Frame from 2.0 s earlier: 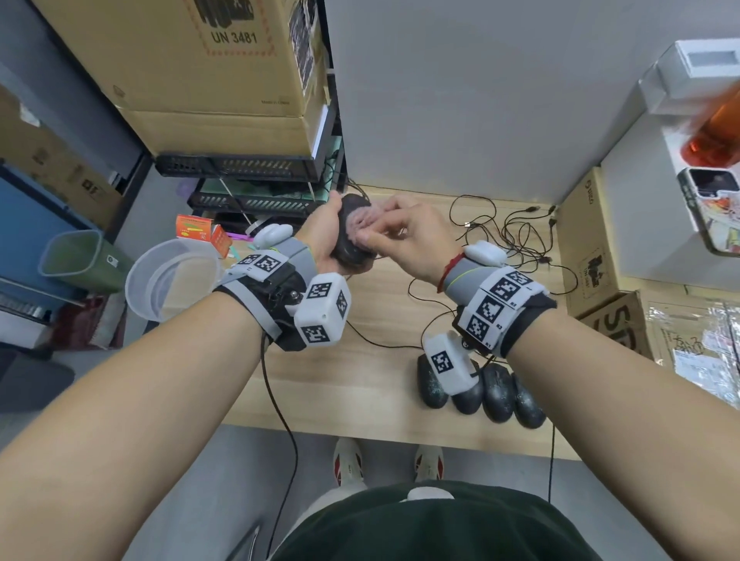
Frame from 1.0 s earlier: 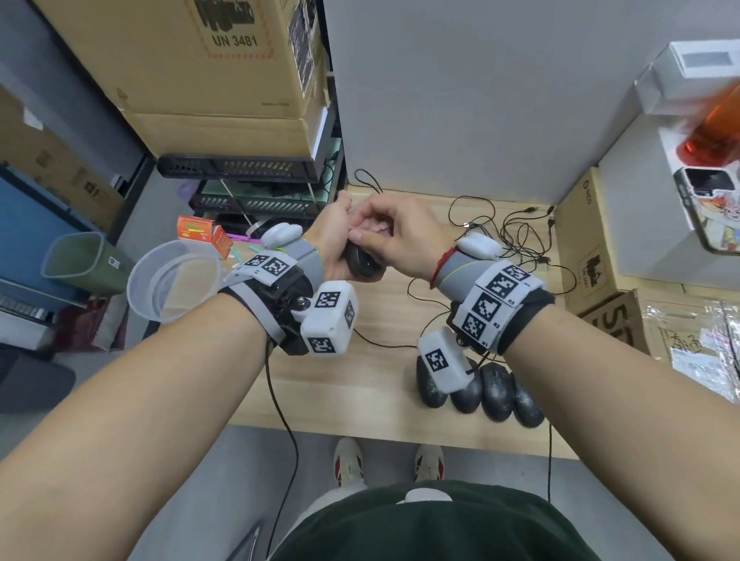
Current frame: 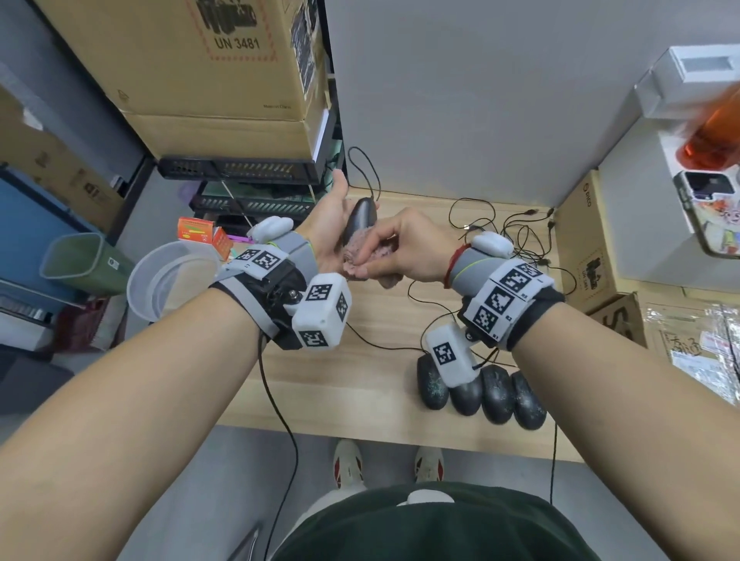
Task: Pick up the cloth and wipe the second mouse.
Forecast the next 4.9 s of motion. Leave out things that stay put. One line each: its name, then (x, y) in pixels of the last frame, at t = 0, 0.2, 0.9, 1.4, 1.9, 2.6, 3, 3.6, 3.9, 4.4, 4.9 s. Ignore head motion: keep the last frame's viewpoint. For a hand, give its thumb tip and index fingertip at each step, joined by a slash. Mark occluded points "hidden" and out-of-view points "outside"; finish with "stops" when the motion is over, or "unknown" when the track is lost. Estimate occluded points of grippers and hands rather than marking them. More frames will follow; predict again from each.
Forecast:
black wired mouse: (360, 222) (367, 249) (370, 209) (360, 230) (354, 237) (366, 231) (353, 238) (359, 222) (359, 201) (374, 200) (366, 205)
small pink cloth: (367, 246) (388, 208) (373, 231) (379, 213) (371, 215) (394, 200) (374, 220) (385, 208) (366, 226) (365, 235) (366, 237)
left hand: (340, 168)/(382, 214) (352, 173)/(410, 227) (365, 178)/(392, 216) (358, 190)/(380, 216) (353, 205)/(375, 217) (362, 202)/(376, 216) (351, 180)/(388, 225) (344, 191)/(382, 209) (345, 192)/(385, 207) (368, 168)/(386, 229) (354, 179)/(382, 210)
right hand: (359, 274)/(363, 264) (380, 210)/(385, 205) (363, 260)/(370, 250) (367, 235)/(377, 225) (358, 239)/(367, 230) (377, 202)/(392, 197) (366, 221)/(375, 217) (372, 216)/(383, 210) (351, 259)/(359, 250) (355, 255)/(366, 244) (354, 264)/(364, 248)

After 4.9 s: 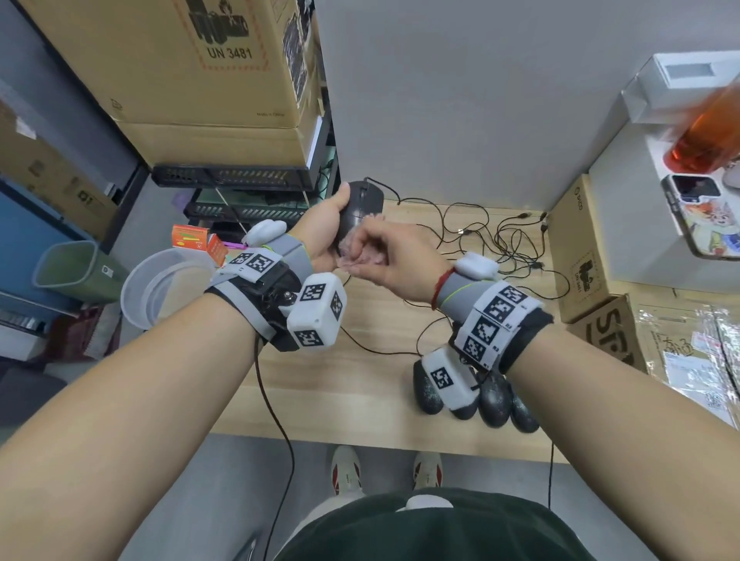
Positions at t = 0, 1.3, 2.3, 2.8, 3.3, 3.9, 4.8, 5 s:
black wired mouse: (360, 211) (353, 220) (338, 284) (330, 295) (292, 299) (329, 282) (295, 273) (274, 269)
small pink cloth: (360, 243) (376, 206) (403, 239) (385, 273) (446, 250) (413, 228) (445, 262) (491, 255)
left hand: (348, 185)/(376, 216) (336, 183)/(359, 205) (367, 248)/(359, 271) (371, 263)/(365, 276) (327, 270)/(321, 279) (366, 226)/(349, 259) (306, 219)/(303, 247) (283, 219)/(282, 242)
right hand: (348, 269)/(358, 254) (368, 221)/(381, 215) (398, 237)/(397, 235) (381, 279)/(382, 281) (449, 252)/(451, 261) (418, 240)/(412, 236) (444, 269)/(443, 269) (494, 260)/(485, 262)

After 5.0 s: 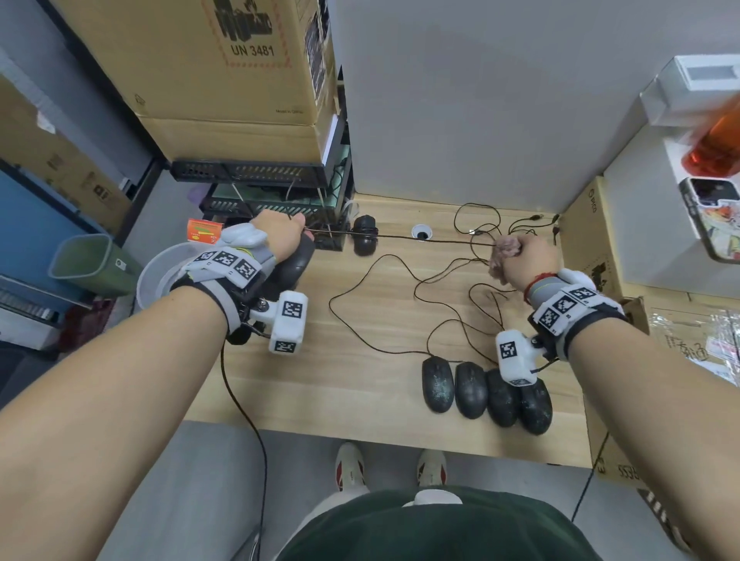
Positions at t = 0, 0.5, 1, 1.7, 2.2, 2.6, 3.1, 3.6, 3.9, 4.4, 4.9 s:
black wired mouse: (289, 264) (350, 271) (356, 273) (292, 260) (359, 272) (359, 279) (311, 273) (318, 280) (362, 276) stops
small pink cloth: (504, 254) (422, 224) (400, 240) (486, 242) (422, 214) (409, 223) (447, 234) (470, 222) (412, 224) (408, 229) (423, 231)
left hand: (299, 215)/(298, 237) (373, 214)/(358, 248) (380, 215)/(361, 245) (296, 207)/(296, 228) (387, 215)/(364, 244) (399, 231)/(384, 251) (330, 225)/(326, 246) (341, 235)/(337, 253) (389, 225)/(378, 248) (389, 222)/(370, 251) (386, 221)/(380, 253)
right hand: (507, 260)/(498, 261) (416, 232)/(414, 233) (391, 233)/(398, 249) (482, 250)/(479, 256) (415, 214)/(423, 224) (406, 223)/(408, 228) (444, 244)/(449, 246) (459, 231)/(465, 234) (406, 224)/(410, 230) (403, 225)/(408, 233) (426, 235)/(424, 231)

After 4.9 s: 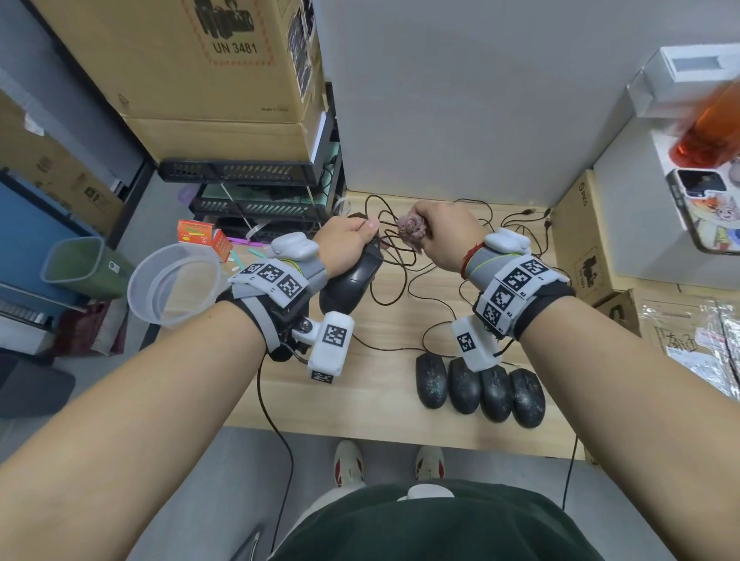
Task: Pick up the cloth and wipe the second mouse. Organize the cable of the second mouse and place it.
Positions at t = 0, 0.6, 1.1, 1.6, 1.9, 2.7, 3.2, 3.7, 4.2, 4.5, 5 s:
black wired mouse: (350, 279) (343, 272) (342, 266) (329, 301) (334, 305) (346, 224) (339, 181) (323, 179) (330, 213) (351, 237) (375, 234)
small pink cloth: (410, 228) (413, 223) (347, 284) (382, 358) stops
left hand: (374, 218)/(368, 251) (362, 206)/(367, 240) (322, 244)/(314, 250) (325, 250)/(332, 273) (372, 244)/(353, 279) (378, 233)/(370, 222) (361, 169)/(359, 171) (340, 165)/(339, 167) (351, 221)/(325, 226) (368, 238)/(360, 237) (383, 253)/(378, 226)
right hand: (414, 232)/(412, 227) (409, 228)/(412, 227) (345, 292)/(332, 275) (382, 330)/(379, 315) (405, 265)/(401, 251) (399, 179)/(405, 196) (373, 216)/(369, 246) (365, 217)/(379, 245) (382, 182)/(401, 204) (367, 173)/(386, 189) (374, 183)/(390, 202)

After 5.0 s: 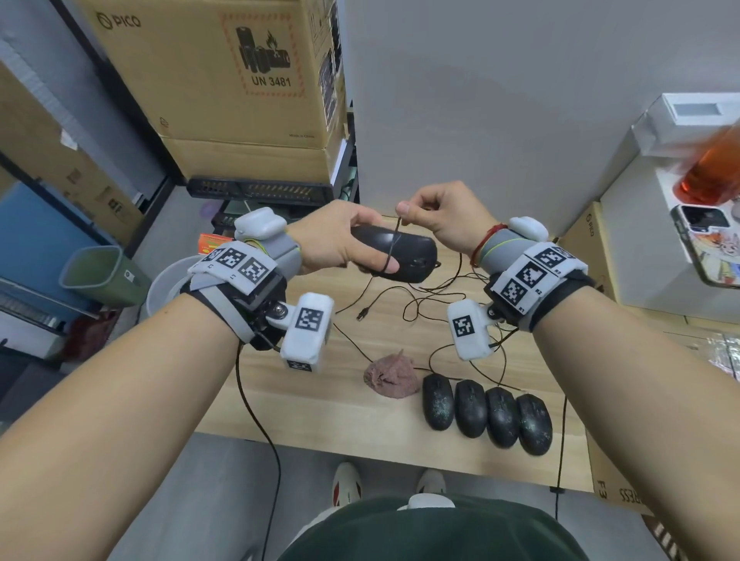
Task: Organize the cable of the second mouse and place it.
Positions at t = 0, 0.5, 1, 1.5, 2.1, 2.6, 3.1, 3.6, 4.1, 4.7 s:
black wired mouse: (393, 253) (361, 213) (382, 253) (389, 251) (357, 226) (391, 254) (378, 191) (383, 241) (393, 198) (379, 244)
left hand: (400, 271)/(396, 246) (378, 221)/(356, 206) (381, 268)/(381, 242) (394, 264)/(390, 237) (378, 235)/(359, 217) (400, 271)/(395, 242) (387, 205)/(372, 183) (390, 252)/(380, 224) (394, 215)/(384, 190) (385, 255)/(375, 228)
right hand: (393, 206)/(406, 224) (372, 247)/(374, 267) (390, 208)/(395, 226) (392, 203)/(401, 224) (377, 227)/(381, 251) (396, 205)/(412, 216) (388, 233)/(385, 255) (386, 198)/(394, 211) (406, 223)/(402, 240) (381, 203)/(389, 222)

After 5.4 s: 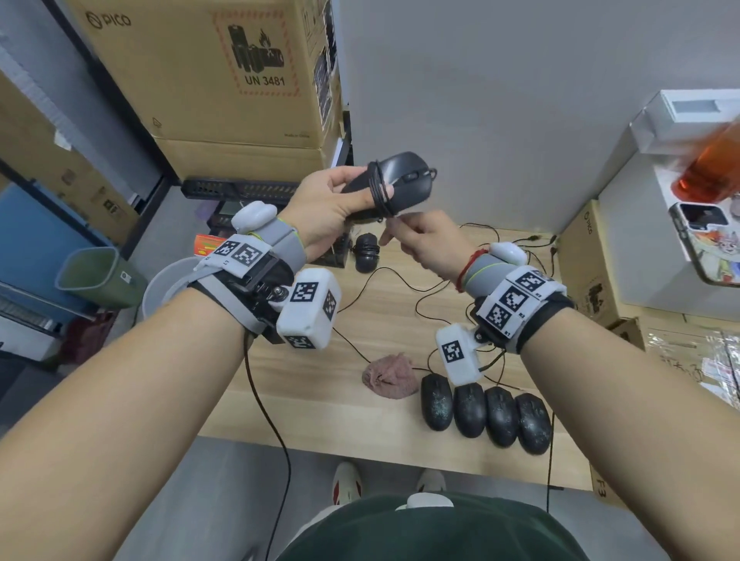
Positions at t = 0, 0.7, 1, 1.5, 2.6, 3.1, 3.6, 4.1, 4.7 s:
black wired mouse: (387, 187) (361, 221) (368, 214) (373, 213) (387, 208) (408, 225) (436, 249) (422, 262) (394, 254)
left hand: (389, 198)/(378, 184) (378, 223)/(367, 208) (368, 211)/(372, 186) (361, 207)/(379, 183) (389, 205)/(396, 196) (407, 213)/(420, 204) (418, 233)/(441, 224) (414, 230)/(415, 244) (399, 239)/(395, 235)
right hand: (390, 220)/(386, 243) (379, 212)/(377, 215) (366, 232)/(380, 218) (364, 233)/(386, 211) (389, 213)/(408, 190) (413, 199)/(413, 204) (444, 234)/(451, 229) (436, 236)/(433, 241) (397, 231)/(400, 231)

